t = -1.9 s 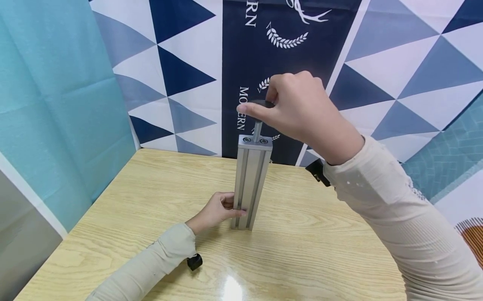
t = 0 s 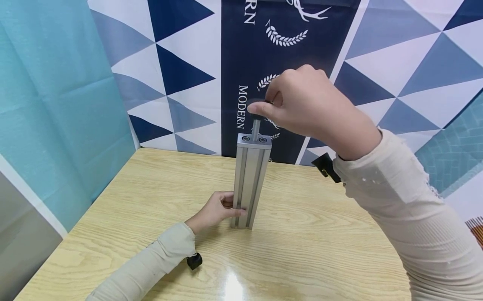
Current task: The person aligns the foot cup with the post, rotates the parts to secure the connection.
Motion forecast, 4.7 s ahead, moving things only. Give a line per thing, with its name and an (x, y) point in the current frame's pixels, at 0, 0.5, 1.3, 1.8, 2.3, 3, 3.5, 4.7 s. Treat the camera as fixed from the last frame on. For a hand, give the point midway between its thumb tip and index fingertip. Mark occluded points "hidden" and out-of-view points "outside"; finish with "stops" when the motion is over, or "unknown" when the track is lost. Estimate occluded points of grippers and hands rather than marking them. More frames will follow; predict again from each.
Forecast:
right hand: (267, 113) (263, 106) (262, 109) (264, 112) (256, 102) (263, 110) (264, 115) (261, 111)

